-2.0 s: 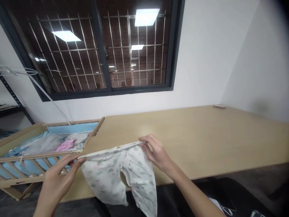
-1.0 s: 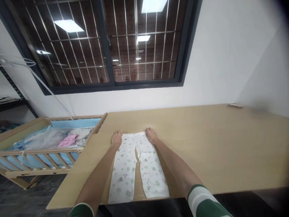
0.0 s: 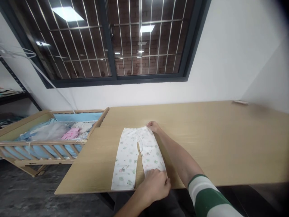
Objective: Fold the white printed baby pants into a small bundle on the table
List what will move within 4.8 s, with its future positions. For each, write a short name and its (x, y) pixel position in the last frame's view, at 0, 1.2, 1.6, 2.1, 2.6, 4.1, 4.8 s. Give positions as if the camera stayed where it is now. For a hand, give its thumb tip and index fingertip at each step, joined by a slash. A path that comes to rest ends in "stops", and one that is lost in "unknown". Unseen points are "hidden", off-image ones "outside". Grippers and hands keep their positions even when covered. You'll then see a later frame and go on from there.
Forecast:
white printed baby pants: (138, 154) (126, 155) (126, 157) (128, 156) (131, 154) (134, 147) (133, 146)
left hand: (168, 179)/(164, 184) (131, 194)/(128, 179) (135, 197)/(132, 181) (137, 194)/(135, 178) (130, 186)/(131, 176) (128, 133)/(129, 132) (138, 166)/(133, 157)
right hand: (147, 125)/(147, 125) (108, 162)/(104, 151) (119, 162)/(114, 152) (125, 134)/(123, 130) (131, 157)/(129, 157) (139, 132)/(136, 132) (125, 149)/(121, 142)

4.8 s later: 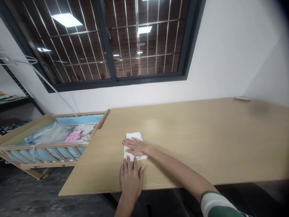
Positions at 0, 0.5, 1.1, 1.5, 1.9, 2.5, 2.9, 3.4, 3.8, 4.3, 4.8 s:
white printed baby pants: (135, 146) (135, 149) (136, 153) (135, 146) (135, 146) (137, 147) (136, 143) (138, 152) stops
left hand: (140, 167)/(135, 158) (133, 165)/(134, 158) (129, 166)/(130, 163) (127, 146)/(126, 144) (134, 144)/(128, 136) (137, 155)/(132, 143) (130, 145)/(132, 143) (133, 154)/(130, 152) (146, 168)/(141, 160) (146, 168)/(141, 156) (130, 155)/(127, 157)
right hand: (126, 150)/(123, 143) (130, 140)/(128, 131) (148, 163)/(142, 159) (144, 140)/(143, 138) (140, 141)/(139, 134) (144, 148)/(141, 138) (143, 143)/(140, 137) (138, 139)/(138, 134) (130, 161)/(124, 153) (136, 145)/(131, 138) (140, 138)/(139, 135)

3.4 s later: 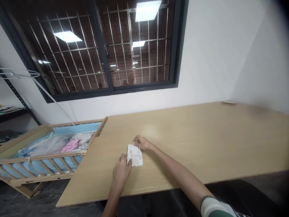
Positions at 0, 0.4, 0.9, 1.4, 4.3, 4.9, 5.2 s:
white printed baby pants: (135, 156) (134, 153) (134, 154) (135, 155) (138, 164) (139, 159) (137, 158)
left hand: (129, 158)/(127, 157) (142, 171)/(138, 164) (142, 170)/(137, 160) (127, 159)/(124, 162) (122, 140)/(123, 141) (139, 140)/(137, 140) (172, 178)/(164, 178)
right hand: (134, 144)/(134, 139) (127, 164)/(121, 157) (133, 149)/(128, 143) (136, 143)/(135, 140) (147, 138)/(144, 137) (146, 132)/(146, 131) (147, 132)/(146, 132)

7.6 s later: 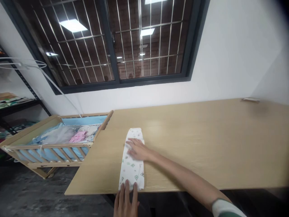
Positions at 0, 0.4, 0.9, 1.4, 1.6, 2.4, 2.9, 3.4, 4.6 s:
white printed baby pants: (133, 157) (135, 160) (136, 154) (137, 149) (137, 149) (136, 148) (135, 142) (137, 139) (137, 136)
left hand: (132, 196)/(135, 183) (121, 196)/(132, 191) (128, 142)/(131, 141) (137, 154)/(135, 149) (142, 172)/(139, 165) (128, 164)/(132, 162) (129, 146)/(128, 141) (129, 138)/(129, 132) (133, 139)/(133, 137)
right hand: (129, 151)/(126, 143) (144, 197)/(137, 194) (141, 142)/(139, 139) (135, 142)/(132, 136) (127, 165)/(120, 157) (138, 153)/(136, 145) (142, 142)/(140, 139) (142, 134)/(143, 128) (142, 137)/(140, 131)

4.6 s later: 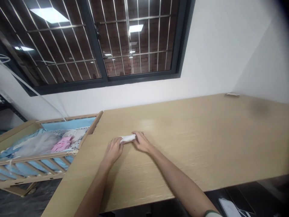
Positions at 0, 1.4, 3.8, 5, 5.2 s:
white printed baby pants: (128, 139) (133, 147) (119, 200) (136, 158) (134, 159)
left hand: (123, 143)/(123, 140) (131, 148)/(132, 148) (57, 185)/(59, 181) (147, 149)/(142, 152) (174, 188)/(162, 187)
right hand: (134, 140)/(132, 133) (134, 137)/(132, 130) (157, 166)/(147, 159) (143, 128)/(143, 128) (143, 129)/(143, 128)

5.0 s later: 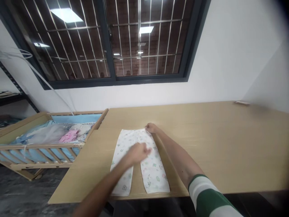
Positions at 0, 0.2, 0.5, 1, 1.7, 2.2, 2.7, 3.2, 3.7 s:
white printed baby pants: (138, 157) (136, 157) (135, 157) (125, 159) (122, 158) (123, 160) (129, 159) (130, 163) (130, 161)
left hand: (150, 148)/(144, 151) (174, 187)/(162, 185) (158, 182)/(158, 187) (110, 188)/(113, 174) (126, 201)/(124, 187) (124, 201)/(124, 187) (134, 194)/(133, 182) (115, 203)/(128, 199) (120, 155)/(123, 152)
right hand: (147, 129)/(146, 129) (147, 129)/(146, 128) (144, 127)/(145, 125) (126, 123)/(127, 120) (105, 189)/(97, 175) (120, 139)/(119, 132) (126, 138)/(123, 131) (141, 205)/(134, 196) (135, 153)/(133, 151)

